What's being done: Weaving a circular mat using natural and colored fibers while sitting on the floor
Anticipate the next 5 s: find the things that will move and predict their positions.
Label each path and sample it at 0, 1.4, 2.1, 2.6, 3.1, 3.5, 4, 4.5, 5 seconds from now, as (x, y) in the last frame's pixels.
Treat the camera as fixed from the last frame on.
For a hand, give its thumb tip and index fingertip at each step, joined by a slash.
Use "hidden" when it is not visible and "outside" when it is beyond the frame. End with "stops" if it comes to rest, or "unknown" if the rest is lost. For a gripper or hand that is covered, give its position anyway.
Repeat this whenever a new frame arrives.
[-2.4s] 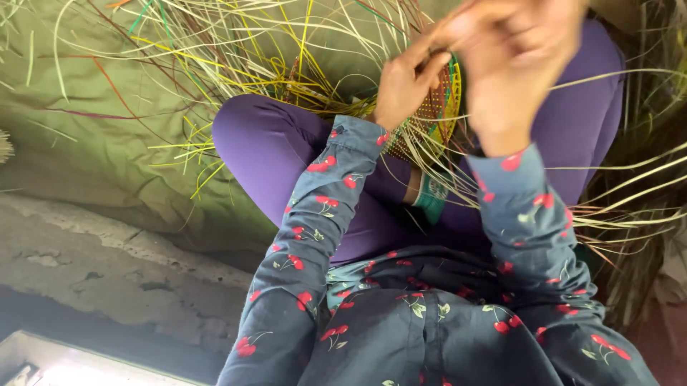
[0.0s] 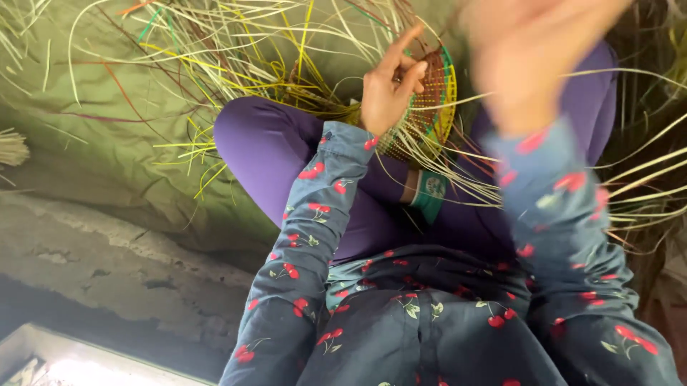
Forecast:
partly woven colorful mat with loose fiber ends: (421, 113) (398, 109) (400, 109) (403, 109) (406, 106) (402, 110) (402, 105) stops
bundle of flat pale cane strips: hidden hidden hidden (601, 92) (631, 44) (570, 30) outside (570, 19) (646, 24)
left hand: (423, 65)/(416, 27) (372, 80)/(354, 96) (371, 80)/(350, 98) (371, 79)/(352, 97) (371, 81)/(356, 98) (370, 85)/(362, 95) (368, 84)/(360, 94) (368, 85)/(360, 95) (367, 84)/(354, 98)

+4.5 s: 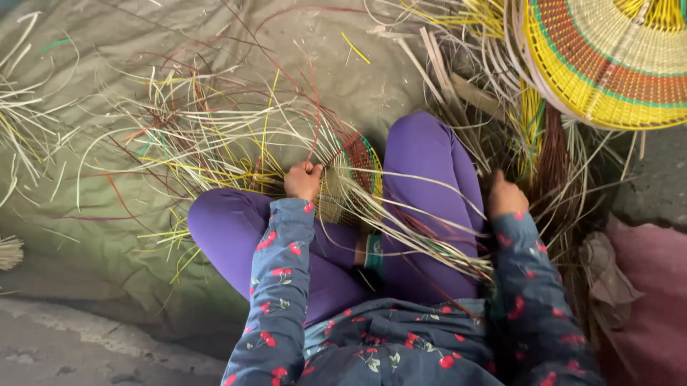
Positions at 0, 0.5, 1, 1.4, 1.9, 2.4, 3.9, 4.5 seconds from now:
bundle of flat pale cane strips: (456, 107) (484, 105) (433, 95) (473, 113) (483, 119) (440, 97) stops
right hand: (495, 188)/(499, 176) (514, 178)/(519, 152) (475, 179)/(477, 164) (488, 165)/(486, 158) (504, 157)/(504, 147) (498, 156)/(505, 148) (525, 160)/(568, 164) (534, 149)/(552, 137)

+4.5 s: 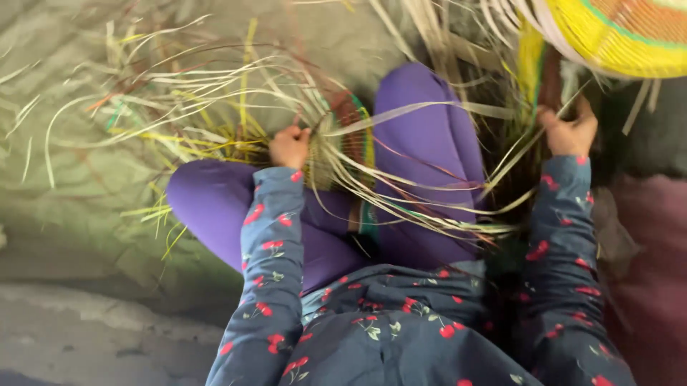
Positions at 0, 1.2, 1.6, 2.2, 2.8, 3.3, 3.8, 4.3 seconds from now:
right hand: (543, 106)/(563, 92) (569, 122)/(589, 129) (586, 139)/(582, 128) (609, 131)/(620, 128) (608, 144)/(615, 134) (586, 177)/(596, 152) (592, 209)/(597, 187) (489, 112)/(477, 122)

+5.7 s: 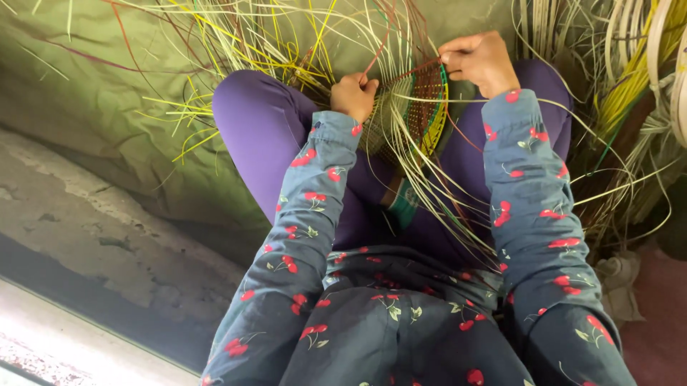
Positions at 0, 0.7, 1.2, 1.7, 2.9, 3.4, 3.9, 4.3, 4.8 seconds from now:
partly woven colorful mat with loose fiber ends: (408, 113) (412, 108) (411, 111) (405, 120) (406, 111) (396, 121) (415, 112) stops
left hand: (375, 80)/(361, 94) (384, 67)/(392, 63) (365, 59)/(365, 54) (404, 79)/(404, 37) (356, 93)/(360, 98) (370, 79)/(370, 77) (379, 87)/(374, 77) (376, 82)/(380, 81) (381, 85)/(381, 88)
right hand: (442, 55)/(439, 52) (434, 47)/(442, 43) (551, 11)/outside (443, 10)/(465, 41) (378, 83)/(374, 79) (384, 71)/(380, 65) (438, 55)/(440, 50) (434, 52)/(438, 54) (434, 53)/(438, 56)

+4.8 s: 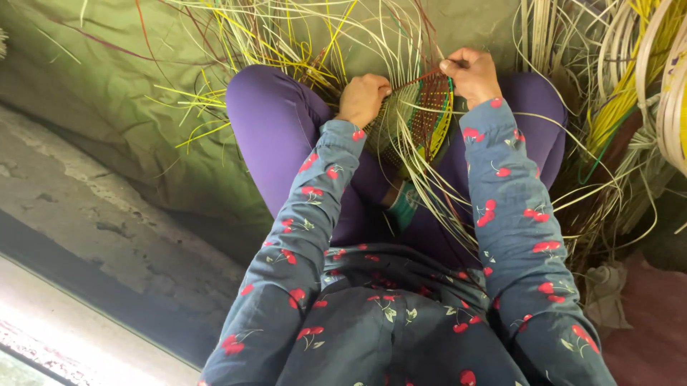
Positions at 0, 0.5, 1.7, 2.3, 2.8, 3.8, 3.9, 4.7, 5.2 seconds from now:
partly woven colorful mat with loose fiber ends: (416, 116) (412, 117) (405, 128) (402, 133) (403, 132) (403, 128) (404, 125) (406, 134) (398, 133)
left hand: (389, 90)/(388, 93) (387, 89)/(390, 90) (384, 92)/(388, 92) (386, 94)/(388, 93) (388, 91)/(388, 90) (392, 86)/(388, 91) (389, 86)/(388, 89) (382, 100)/(378, 97) (337, 88)/(334, 79)
right hand: (441, 63)/(444, 66) (387, 106)/(399, 102) (420, 93)/(415, 69) (377, 59)/(386, 52) (389, 88)/(405, 79) (382, 52)/(380, 45) (383, 63)/(382, 56) (392, 85)/(390, 82) (395, 85)/(389, 82)

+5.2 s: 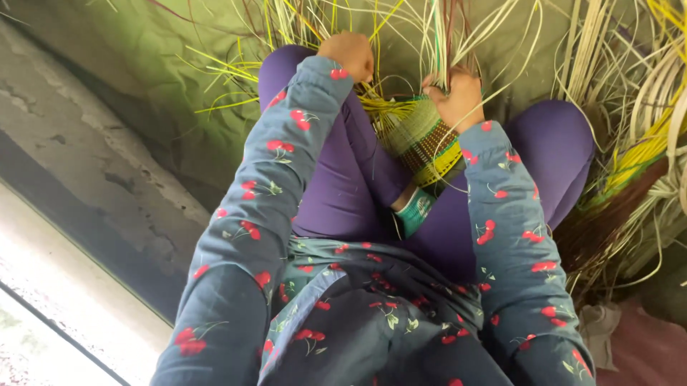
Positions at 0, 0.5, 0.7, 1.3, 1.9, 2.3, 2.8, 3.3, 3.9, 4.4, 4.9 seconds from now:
partly woven colorful mat with loose fiber ends: (422, 137) (421, 137) (421, 137) (421, 136) (450, 157) (430, 138) (427, 124) (427, 122) (421, 129) (429, 129) (427, 129)
left hand: (370, 81)/(368, 72) (386, 75)/(386, 71) (395, 70)/(392, 69) (417, 89)/(400, 88) (440, 112)/(440, 111) (405, 99)/(406, 92) (402, 92)/(394, 88) (405, 93)/(389, 90) (405, 93)/(392, 90) (413, 105)/(400, 102) (413, 106)/(404, 99)
right hand: (428, 88)/(424, 84) (429, 88)/(424, 85) (427, 88)/(424, 86) (427, 87)/(426, 81) (459, 109)/(463, 102) (435, 93)/(448, 62) (420, 117)/(412, 105) (399, 106)/(400, 106) (462, 111)/(457, 109) (494, 111)/(495, 115) (593, 131)/(613, 116)

